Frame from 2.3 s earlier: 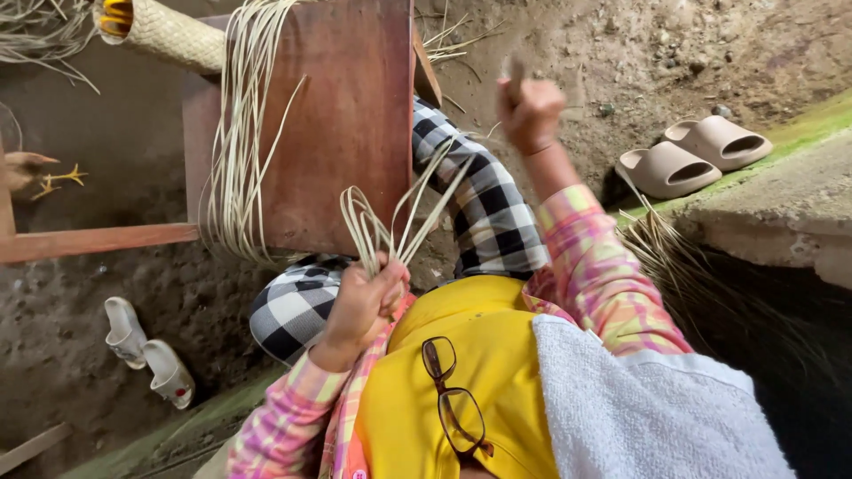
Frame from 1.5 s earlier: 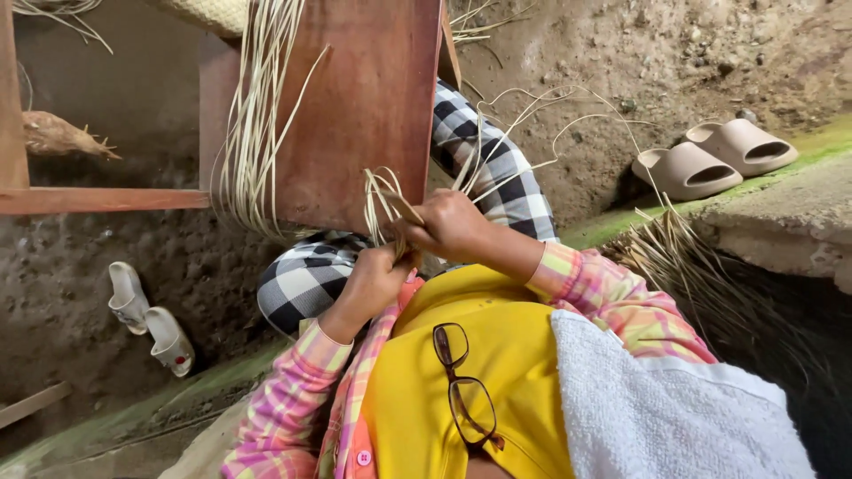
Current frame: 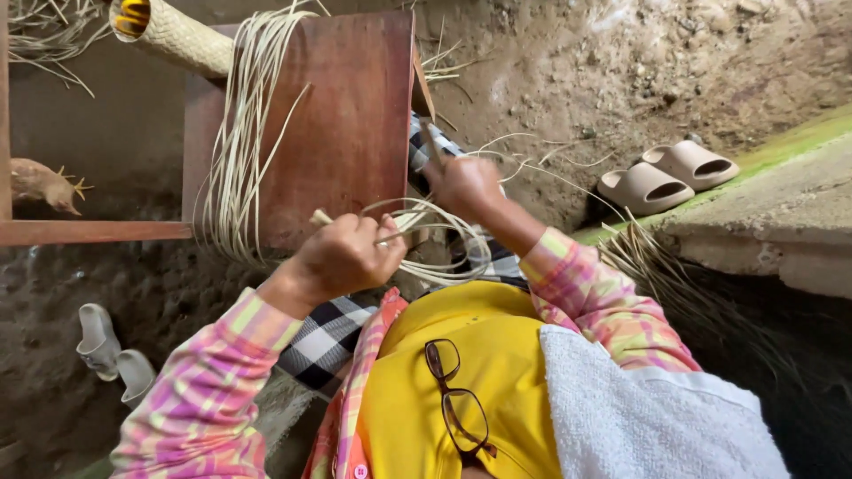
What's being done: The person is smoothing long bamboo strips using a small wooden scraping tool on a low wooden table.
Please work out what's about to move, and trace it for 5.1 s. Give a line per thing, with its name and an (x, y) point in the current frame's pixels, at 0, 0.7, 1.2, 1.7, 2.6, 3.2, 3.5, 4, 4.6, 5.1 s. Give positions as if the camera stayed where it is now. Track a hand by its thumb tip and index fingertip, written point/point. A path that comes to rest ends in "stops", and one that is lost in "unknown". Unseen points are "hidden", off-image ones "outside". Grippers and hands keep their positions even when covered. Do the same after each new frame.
flat wooden scraper: (434, 156) (549, 125) (401, 216) (392, 217) (391, 184) (550, 98) (409, 185) (378, 219) (489, 129) (398, 185)
small bunch of bamboo strips: (403, 229) (352, 293) (376, 298) (378, 290) (346, 288) (353, 294) (382, 293) (377, 293) (388, 269) (383, 261)
left hand: (378, 220)/(387, 222) (343, 258)/(352, 264) (379, 262)/(374, 276) (390, 272)/(375, 280) (325, 261)/(332, 272) (339, 270)/(326, 306) (365, 269)/(368, 280) (370, 272)/(373, 284) (375, 257)/(377, 258) (376, 255)/(378, 259)
right hand: (424, 172)/(449, 185) (534, 127)/(526, 143) (382, 228)/(400, 255) (372, 231)/(386, 260) (379, 196)/(404, 203) (536, 101)/(541, 122) (396, 201)/(406, 212) (371, 236)/(401, 246) (474, 131)/(466, 147) (395, 210)/(421, 221)

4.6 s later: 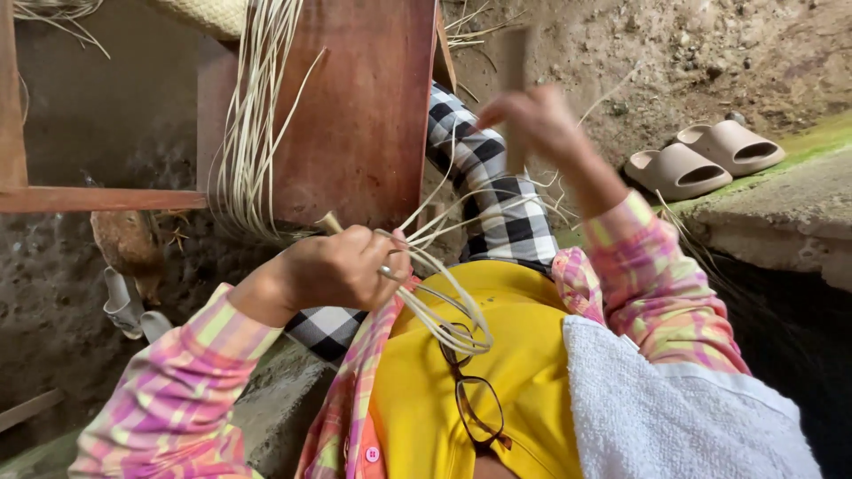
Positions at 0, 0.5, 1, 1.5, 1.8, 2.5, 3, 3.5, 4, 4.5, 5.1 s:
flat wooden scraper: (515, 102) (416, 161) (574, 81) (424, 172) (449, 126) (494, 94) (469, 105) (436, 145) (519, 93) (502, 161) (465, 151)
small bunch of bamboo strips: (403, 250) (398, 241) (394, 206) (401, 205) (401, 220) (274, 192) (283, 195) (414, 193) (405, 201) (419, 202) (408, 218)
left hand: (390, 237)/(392, 238) (391, 235)/(393, 240) (385, 212)/(378, 221) (403, 210)/(394, 222) (410, 232)/(395, 250) (296, 183)/(301, 151) (331, 192)/(333, 163) (444, 196)/(433, 218) (429, 208)/(432, 220) (438, 201)/(442, 218) (434, 220)/(433, 238)
right hand: (499, 105)/(490, 121) (412, 187)/(439, 200) (551, 86)/(551, 103) (409, 185)/(427, 202) (439, 127)/(457, 144) (487, 100)/(504, 111) (461, 117)/(480, 134) (434, 164)/(460, 176) (533, 106)/(542, 127) (484, 160)/(474, 178) (457, 153)/(473, 172)

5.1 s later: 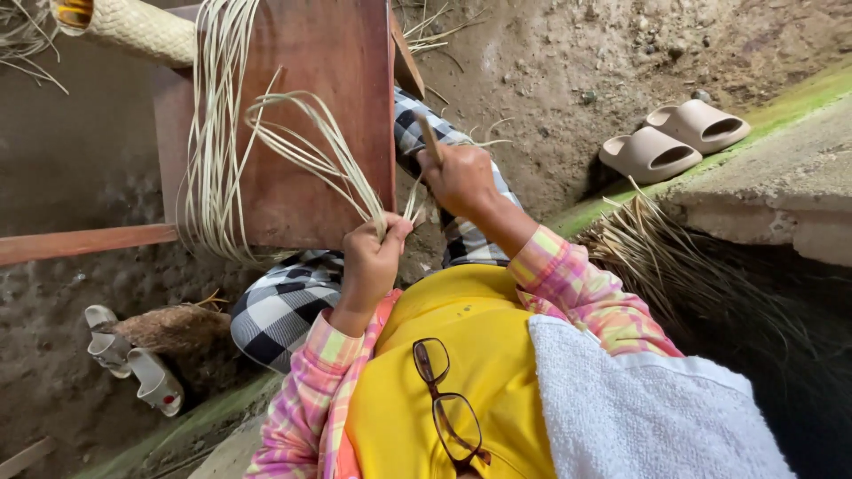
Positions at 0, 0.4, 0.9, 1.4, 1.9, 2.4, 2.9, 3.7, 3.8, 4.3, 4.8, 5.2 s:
flat wooden scraper: (434, 150) (566, 85) (649, 82) (421, 190) (434, 197) (399, 215) (549, 49) (395, 187) (414, 155) (613, 4) (411, 209) (433, 160)
small bunch of bamboo strips: (382, 224) (330, 249) (324, 253) (369, 228) (390, 224) (381, 235) (337, 275) (364, 251) (367, 253) (336, 272) (375, 250) (377, 243)
left hand: (407, 224)/(409, 242) (360, 250)/(365, 261) (347, 263)/(352, 269) (394, 232)/(396, 242) (410, 228)/(399, 249) (403, 241)/(400, 255) (359, 285)/(361, 296) (389, 251)/(390, 263) (388, 255)/(391, 269) (359, 270)/(362, 282) (399, 247)/(397, 263) (398, 249)/(392, 239)
right hand: (426, 153)/(444, 170) (547, 90)/(556, 105) (640, 89)/(652, 86) (411, 203)/(404, 207) (423, 199)/(421, 203) (388, 215)/(402, 209) (547, 29)/(554, 58) (387, 194)/(408, 203) (404, 164)/(427, 172) (594, 2)/(593, 28) (397, 213)/(407, 239) (413, 171)/(433, 176)

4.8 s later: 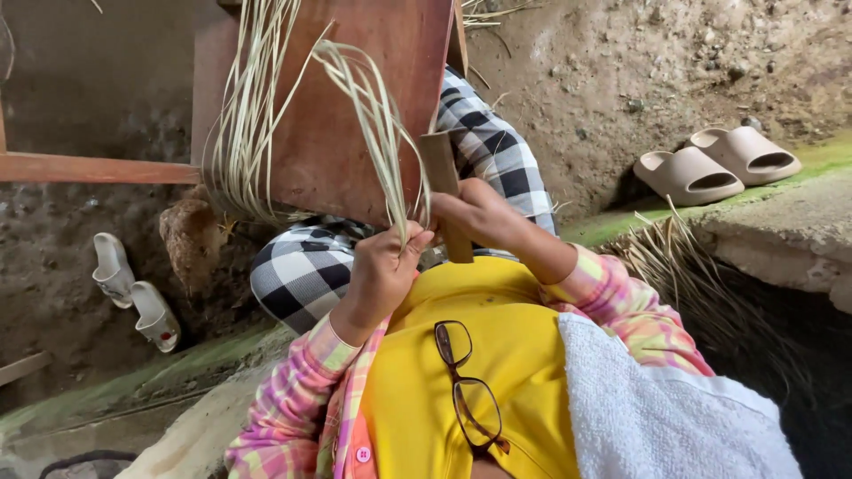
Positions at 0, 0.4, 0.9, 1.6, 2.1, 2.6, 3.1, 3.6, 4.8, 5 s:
flat wooden scraper: (446, 197) (474, 150) (684, 63) (433, 204) (648, 72) (466, 178) (510, 96) (675, 46) (621, 67) (466, 148)
small bunch of bamboo strips: (403, 233) (405, 225) (357, 242) (415, 230) (363, 248) (406, 206) (409, 219) (388, 234) (398, 231) (410, 214)
left hand: (430, 233)/(425, 249) (427, 235)/(421, 224) (383, 250)/(382, 254) (423, 244)/(410, 255) (387, 251)/(386, 265) (423, 203)/(426, 216) (435, 218)/(438, 228) (414, 240)/(417, 251) (411, 241)/(401, 256) (423, 225)/(412, 232)
right hand: (431, 199)/(437, 227) (451, 158)/(471, 166) (669, 59)/(679, 68) (423, 204)/(443, 211) (631, 67)/(635, 90) (449, 199)/(440, 204) (496, 75)/(498, 76) (667, 28)/(634, 47) (602, 59)/(587, 71) (459, 164)/(448, 183)

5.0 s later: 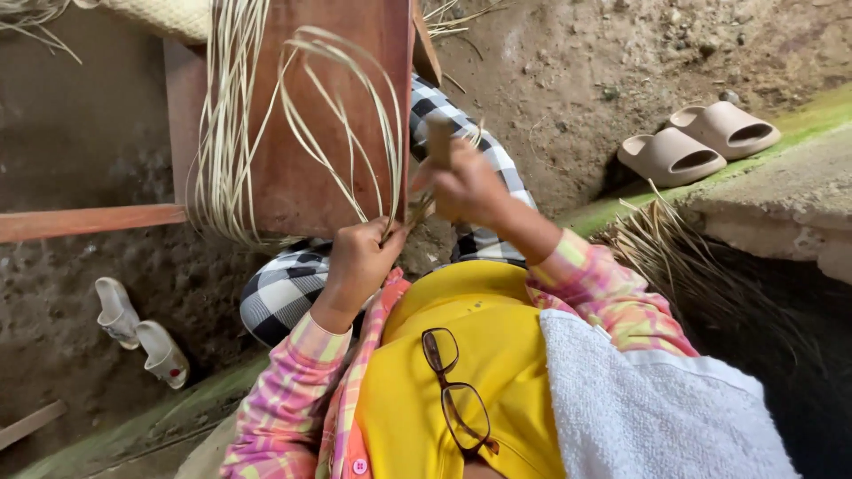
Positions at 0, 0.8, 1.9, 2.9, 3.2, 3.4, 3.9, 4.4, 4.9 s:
flat wooden scraper: (438, 153) (531, 60) (491, 97) (548, 140) (539, 193) (538, 175) (451, 176) (523, 140) (548, 140)
small bunch of bamboo strips: (390, 224) (322, 245) (397, 231) (385, 243) (382, 242) (394, 244) (390, 252) (380, 250) (378, 244)
left hand: (403, 233)/(393, 241) (328, 263)/(321, 265) (416, 238)/(416, 252) (406, 251)/(408, 256) (411, 247)/(412, 251) (417, 250)/(419, 255) (411, 260)/(415, 266) (398, 261)/(399, 272) (400, 256)/(400, 262)
right hand: (433, 169)/(425, 189) (523, 58)/(522, 82) (479, 96)/(491, 112) (532, 129)/(500, 138) (511, 180)/(482, 184) (495, 165)/(486, 180) (450, 184)/(443, 171) (523, 161)/(523, 166) (532, 162)/(528, 156)

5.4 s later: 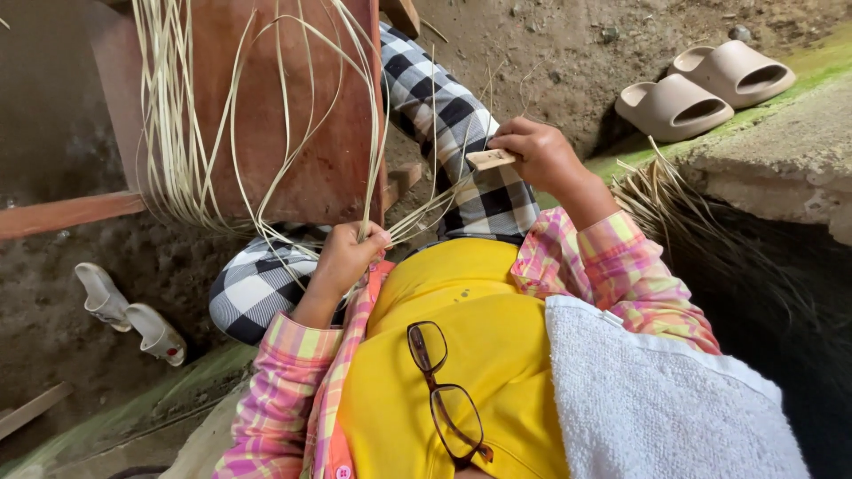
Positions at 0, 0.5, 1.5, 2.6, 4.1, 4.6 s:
flat wooden scraper: (498, 157) (501, 154) (523, 150) (530, 82) (454, 211) (688, 29)
small bunch of bamboo strips: (363, 228) (370, 226) (385, 215) (391, 220) (388, 216) (390, 230)
left hand: (387, 241)/(386, 249) (392, 234)/(394, 244) (410, 215)/(411, 228) (421, 214)/(420, 223) (412, 204)/(423, 210) (415, 235)/(415, 243)
right hand: (505, 155)/(494, 148) (497, 163)/(496, 154) (502, 146)/(482, 158) (519, 65)/(525, 63) (418, 194)/(421, 191) (684, 4)/(653, 15)

